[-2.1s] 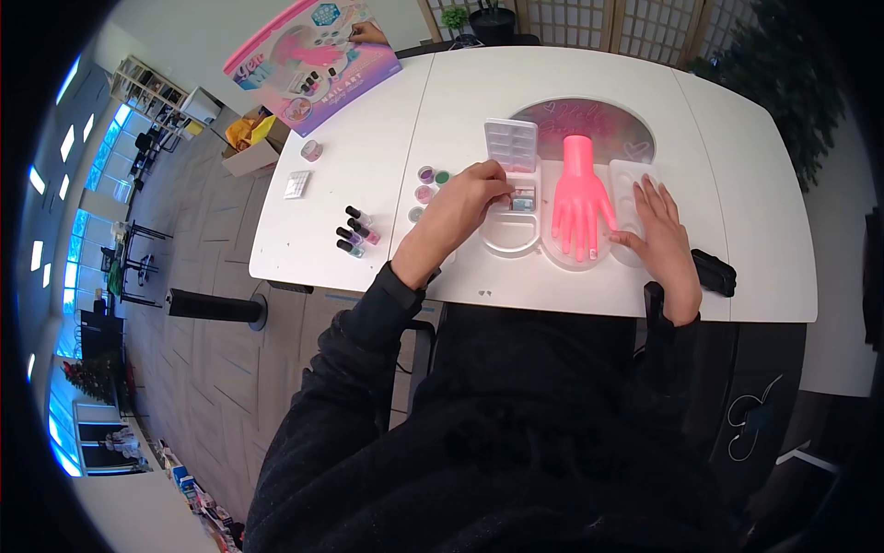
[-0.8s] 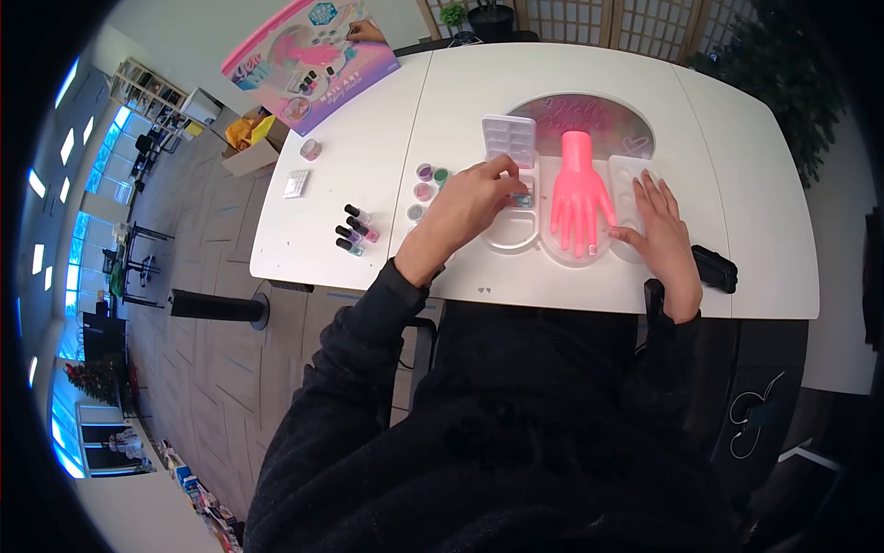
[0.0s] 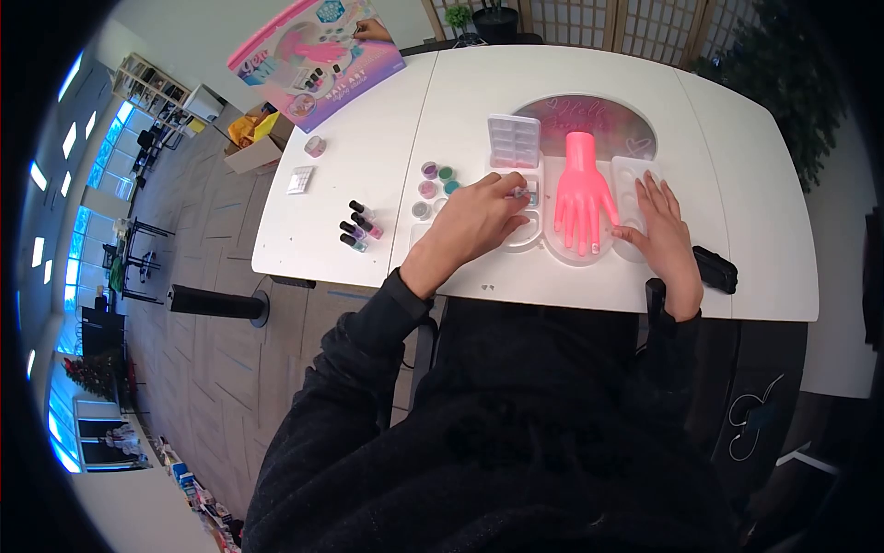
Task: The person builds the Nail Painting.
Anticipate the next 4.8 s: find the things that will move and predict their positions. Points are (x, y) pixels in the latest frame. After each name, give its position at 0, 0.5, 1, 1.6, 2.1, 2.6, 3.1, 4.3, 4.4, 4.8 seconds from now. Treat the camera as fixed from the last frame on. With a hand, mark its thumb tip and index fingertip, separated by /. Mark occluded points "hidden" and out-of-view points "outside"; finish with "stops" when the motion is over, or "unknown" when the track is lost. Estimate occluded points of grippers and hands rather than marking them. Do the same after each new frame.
clear plastic lid: hidden hidden (436, 244) (436, 244) (442, 248) (451, 229) (455, 219) (512, 143) stops
left hand: (521, 214)/(522, 201) (509, 204)/(520, 185) (433, 169)/(438, 154) (445, 258)/(454, 225) (446, 258)/(459, 225) (464, 235)/(470, 221) (475, 225)/(478, 209) (496, 139)/(482, 124) stops

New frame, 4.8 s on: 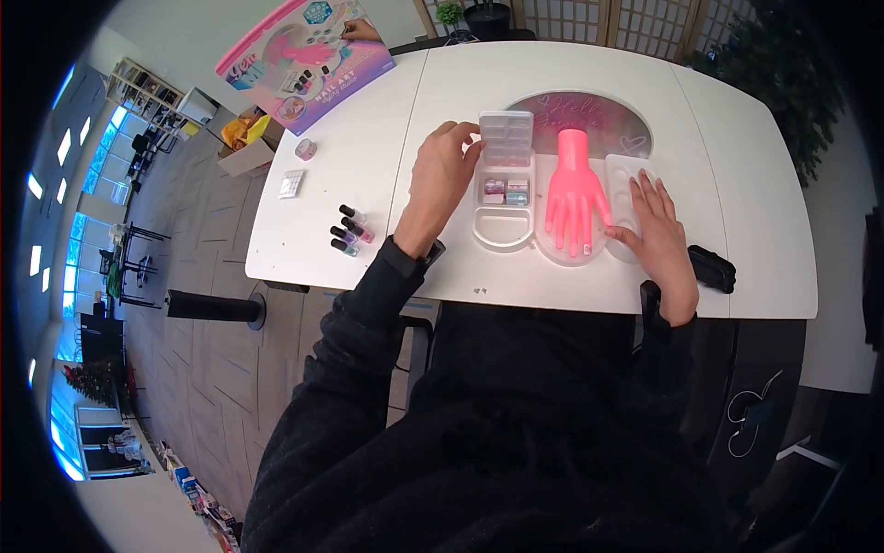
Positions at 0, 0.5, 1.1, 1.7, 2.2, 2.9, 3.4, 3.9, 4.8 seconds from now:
clear plastic lid: (497, 144) (437, 168) (433, 156) (440, 157) (451, 162) (476, 186) (456, 170) (450, 173) (461, 185)
left hand: (481, 141)/(474, 130) (446, 144)/(446, 138) (435, 159)/(430, 146) (447, 174)/(448, 136) (457, 179)/(455, 141) (475, 205)/(485, 151) (461, 197)/(462, 146) (454, 199)/(446, 150) (462, 212)/(469, 139)

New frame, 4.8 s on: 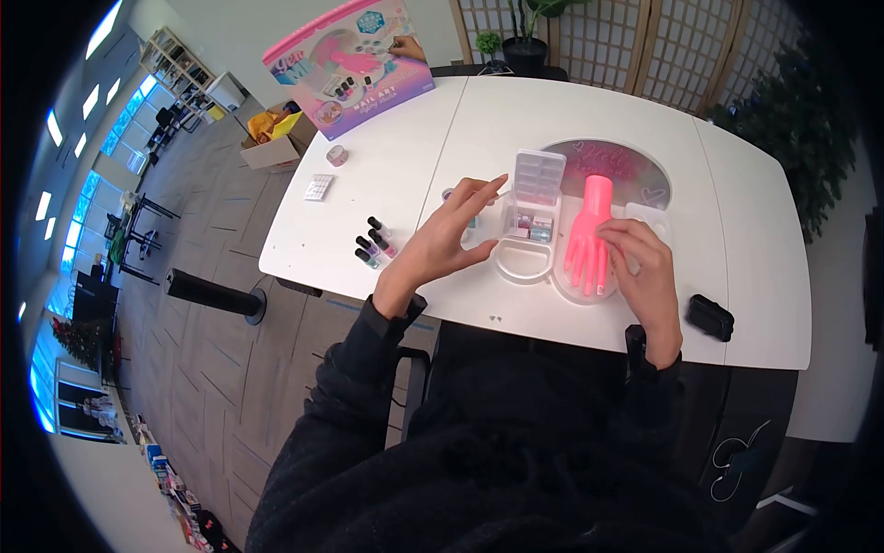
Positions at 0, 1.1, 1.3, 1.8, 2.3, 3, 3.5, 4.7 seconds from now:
clear plastic lid: (497, 217) (530, 223) stops
left hand: (491, 242)/(508, 174) (517, 238)/(538, 208) (518, 239)/(539, 207) (516, 239)/(536, 201) (468, 164)/(466, 125) (448, 228)/(448, 184) (458, 238)/(454, 192) (459, 230)/(457, 204)

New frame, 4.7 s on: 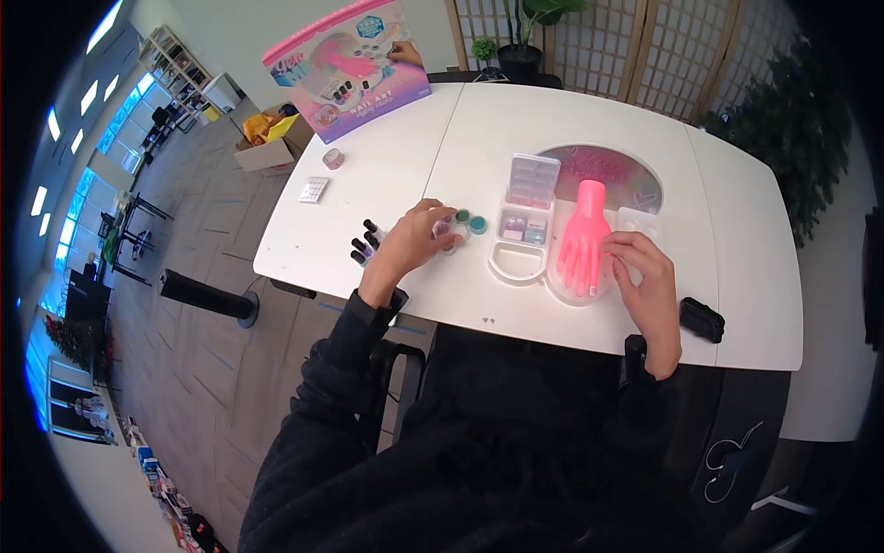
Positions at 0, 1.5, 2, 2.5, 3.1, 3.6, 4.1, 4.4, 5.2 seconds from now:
purple nail polish bottle: (360, 246) (347, 219) (490, 246) (503, 248) stops
pink nail polish bottle: (383, 251) (383, 251) (383, 251) (383, 251) (381, 250) (382, 252) (500, 255) (516, 248) (515, 253)
left hand: (454, 233)/(451, 207) (343, 211)/(336, 199) (488, 239)/(488, 224) (503, 250)/(505, 224) (378, 245)/(378, 231) (380, 246)/(378, 234) (492, 251)/(496, 235) (514, 250)/(526, 237) (359, 259)/(351, 249)

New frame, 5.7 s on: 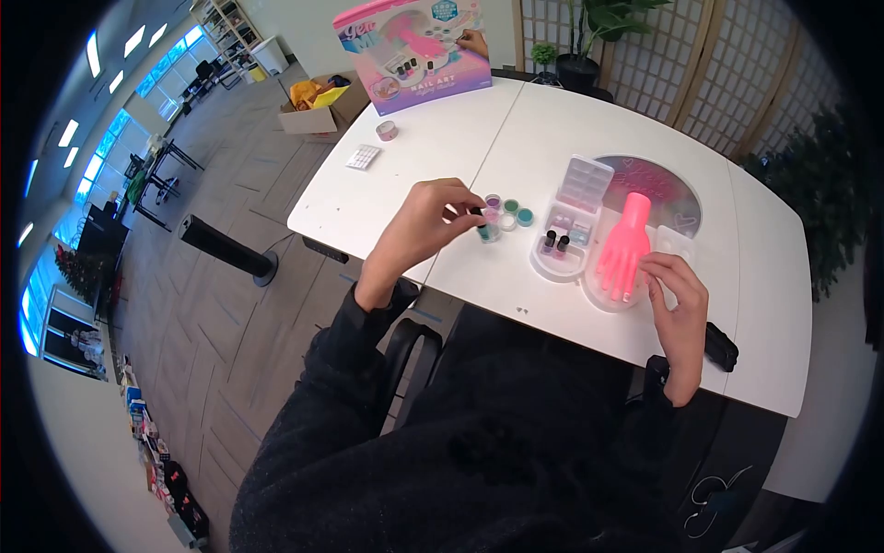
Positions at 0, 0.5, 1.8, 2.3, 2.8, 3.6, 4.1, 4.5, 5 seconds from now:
pink nail polish bottle: (423, 216) (423, 216) (423, 216) (423, 216) (423, 216) (437, 226) (480, 223) (555, 252) (556, 252)
teal nail polish bottle: (481, 224) (488, 243) (496, 248) stops
clear nail polish bottle: (423, 202) (423, 202) (562, 235) (580, 253) stops
left hand: (479, 216)/(482, 201) (491, 246)/(492, 233) (556, 214)/(555, 207) (577, 249)/(590, 245) (571, 256)/(587, 252) (433, 222)/(441, 208) (477, 214)/(486, 192) (549, 256)/(559, 242) (552, 254)/(557, 241)

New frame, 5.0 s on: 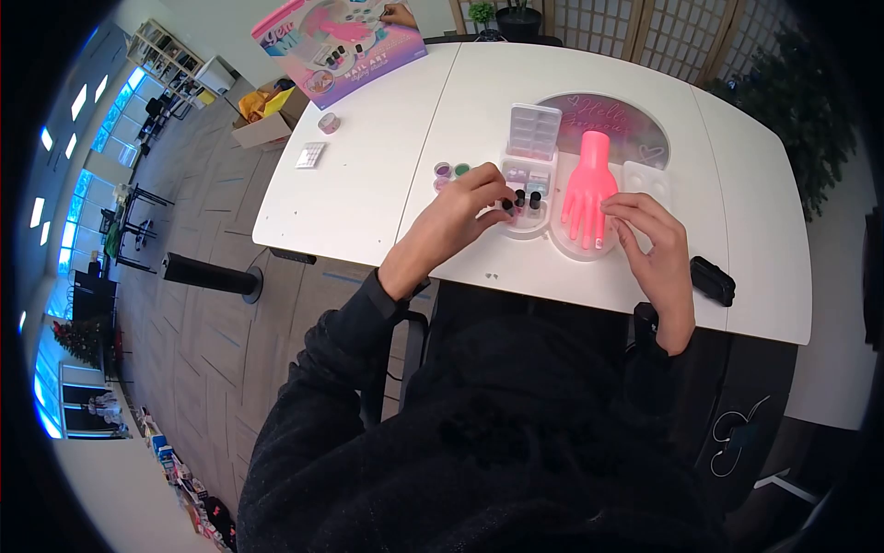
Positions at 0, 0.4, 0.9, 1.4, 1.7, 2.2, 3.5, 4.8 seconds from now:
teal nail polish bottle: (445, 219) (445, 220) (510, 209) (524, 212) (524, 210) (525, 213) (525, 213) hidden
purple glitter jar: (442, 170) (442, 170) (442, 170) (442, 170) (442, 170) (442, 170) (431, 174) (548, 214)
left hand: (508, 212)/(510, 198) (443, 215)/(442, 202) (512, 205)/(513, 190) (526, 213)/(529, 200) (526, 214)/(527, 199) (432, 174)/(439, 154) (427, 177)/(437, 165) (538, 227)/(550, 160)
right hand: (619, 219)/(609, 205) (623, 218)/(612, 204) (621, 220)/(612, 206) (624, 220)/(616, 206) (624, 220)/(617, 205) (625, 218)/(616, 203) (625, 222)/(621, 209) (549, 229)/(549, 202)

